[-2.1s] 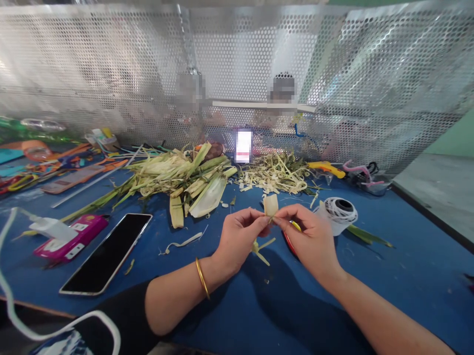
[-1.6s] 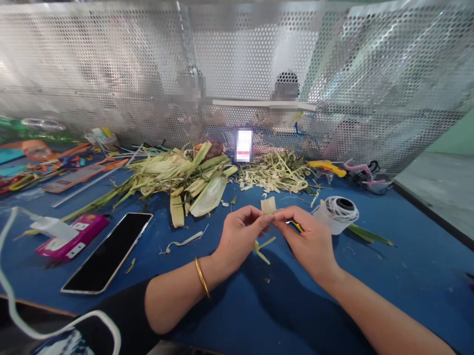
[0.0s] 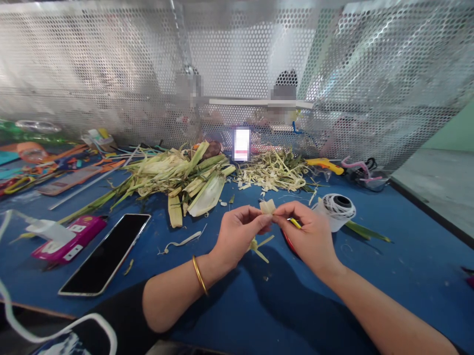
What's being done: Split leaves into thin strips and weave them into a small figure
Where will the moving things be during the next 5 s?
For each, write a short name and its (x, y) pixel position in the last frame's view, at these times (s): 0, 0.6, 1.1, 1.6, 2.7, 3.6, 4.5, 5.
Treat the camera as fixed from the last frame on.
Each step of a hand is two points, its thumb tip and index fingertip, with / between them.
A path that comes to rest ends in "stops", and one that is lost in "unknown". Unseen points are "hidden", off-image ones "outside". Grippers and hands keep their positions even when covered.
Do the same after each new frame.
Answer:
right hand: (274, 216)/(274, 219) (274, 216)/(270, 220) (276, 213)/(279, 202) (274, 214)/(281, 208) (275, 216)/(276, 219) (274, 218)/(266, 219) (274, 214)/(274, 206) (272, 215)/(271, 217)

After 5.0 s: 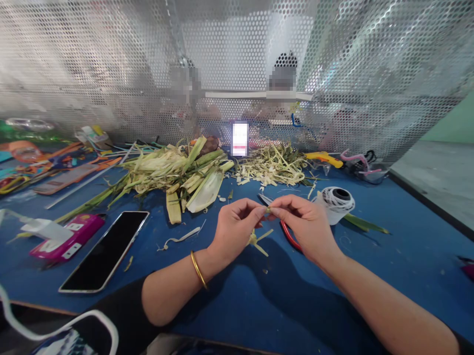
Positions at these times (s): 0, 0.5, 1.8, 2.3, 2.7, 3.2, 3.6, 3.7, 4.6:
small folded husk piece: (268, 211) (269, 205) (268, 209) (252, 195) (247, 190) (250, 194) (252, 200) (253, 202) (227, 183)
left hand: (267, 208)/(268, 217) (273, 210)/(270, 205) (270, 213)/(270, 222) (253, 197)/(257, 204) (249, 194)/(252, 201) (252, 197)/(254, 205) (253, 205)/(252, 210) (254, 205)/(252, 211) (230, 185)/(229, 187)
right hand: (271, 209)/(270, 212) (273, 207)/(275, 209) (279, 202)/(274, 205) (308, 204)/(306, 210) (302, 196)/(300, 198) (295, 198)/(289, 201) (253, 225)/(252, 230) (239, 230)/(239, 234) (327, 203)/(326, 185)

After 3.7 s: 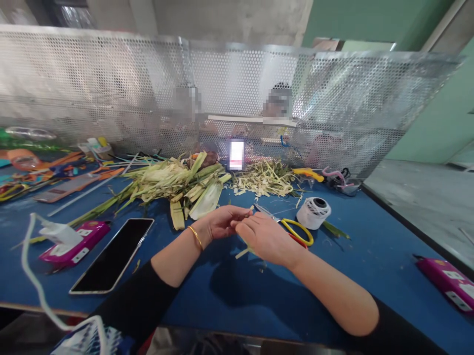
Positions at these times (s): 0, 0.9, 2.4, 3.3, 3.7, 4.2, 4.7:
small folded husk piece: (250, 209) (228, 192) (232, 194) (237, 197) (249, 201) (248, 201) (256, 206)
scissors with red and yellow handles: (287, 226) (287, 226) (287, 233) (293, 244) (298, 253) stops
left hand: (251, 212)/(250, 216) (231, 194)/(230, 196) (234, 197)/(234, 200) (238, 197)/(238, 201) (253, 205)/(251, 211) (252, 204)/(250, 210) (255, 210)/(255, 217)
right hand: (240, 231)/(239, 236) (311, 211)/(310, 196) (282, 216)/(279, 235) (284, 221)/(281, 223) (253, 211)/(250, 202) (287, 211)/(283, 213) (281, 207)/(274, 204)

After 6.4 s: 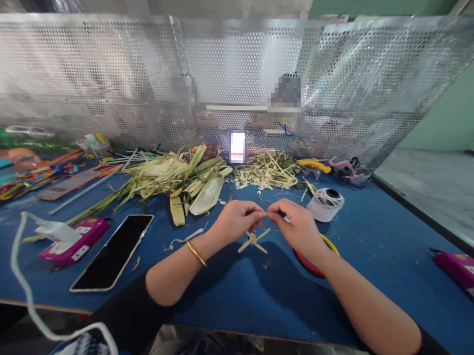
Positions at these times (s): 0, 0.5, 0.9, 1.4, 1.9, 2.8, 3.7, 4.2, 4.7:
small folded husk piece: (266, 214) (263, 217) (267, 213) (261, 205) (255, 198) (255, 198) (253, 199) (258, 203) (262, 211)
scissors with red and yellow handles: (305, 252) (305, 252) (305, 252) (303, 240) (304, 233) (294, 236) (299, 233) (307, 245) (302, 242)
left hand: (265, 213)/(265, 224) (266, 218)/(265, 226) (265, 214)/(262, 225) (259, 207)/(258, 217) (254, 202)/(254, 211) (255, 201)/(256, 210) (254, 199)/(256, 209) (258, 206)/(259, 216) (262, 214)/(262, 224)
right hand: (269, 213)/(268, 219) (271, 215)/(265, 220) (276, 211)/(271, 212) (317, 255)/(314, 252) (314, 249)/(305, 219) (285, 246)/(278, 228) (294, 236)/(293, 221) (308, 241)/(309, 240) (264, 212)/(261, 214)

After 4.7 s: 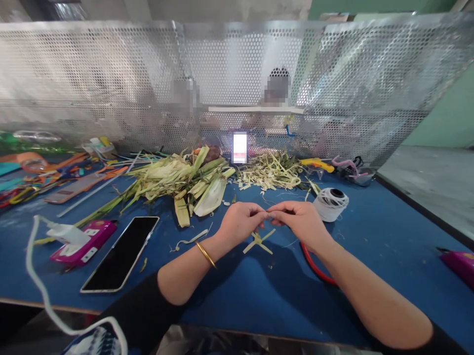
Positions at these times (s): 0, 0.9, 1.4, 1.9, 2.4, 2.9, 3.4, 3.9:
small folded husk piece: (267, 212) (280, 203) (274, 207) (267, 216) (264, 222) (265, 221) (265, 222) hidden
cross-shaped woven leaf figure: (258, 240) (259, 241) (260, 218) (262, 220) (264, 222) (265, 223) (265, 223) (260, 217)
left hand: (266, 214)/(266, 224) (269, 240)/(266, 232) (267, 215)/(269, 216) (267, 216)/(268, 219) (265, 222)/(271, 225) (272, 225)/(273, 229) (270, 226)/(271, 230) (266, 215)/(266, 223)
right hand: (269, 213)/(266, 214) (281, 203)/(282, 208) (277, 205)/(278, 212) (271, 213)/(271, 218) (268, 220)/(269, 226) (267, 221)/(270, 225) (266, 222)/(269, 225) (274, 220)/(265, 219)

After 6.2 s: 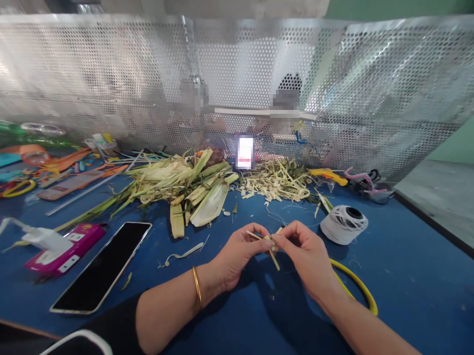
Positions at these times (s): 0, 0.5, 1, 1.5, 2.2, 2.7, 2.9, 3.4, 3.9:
left hand: (279, 244)/(268, 239) (277, 241)/(269, 238) (273, 247)/(266, 245) (276, 247)/(277, 254) (275, 243)/(272, 240) (280, 246)/(273, 244) (280, 246)/(274, 251) (275, 245)/(271, 250) (277, 248)/(275, 252)
right hand: (273, 234)/(279, 243) (275, 235)/(279, 244) (277, 243)/(266, 246) (277, 243)/(274, 251) (278, 240)/(274, 247) (276, 241)/(278, 252) (276, 241)/(277, 251) (275, 245)/(269, 249) (275, 242)/(280, 254)

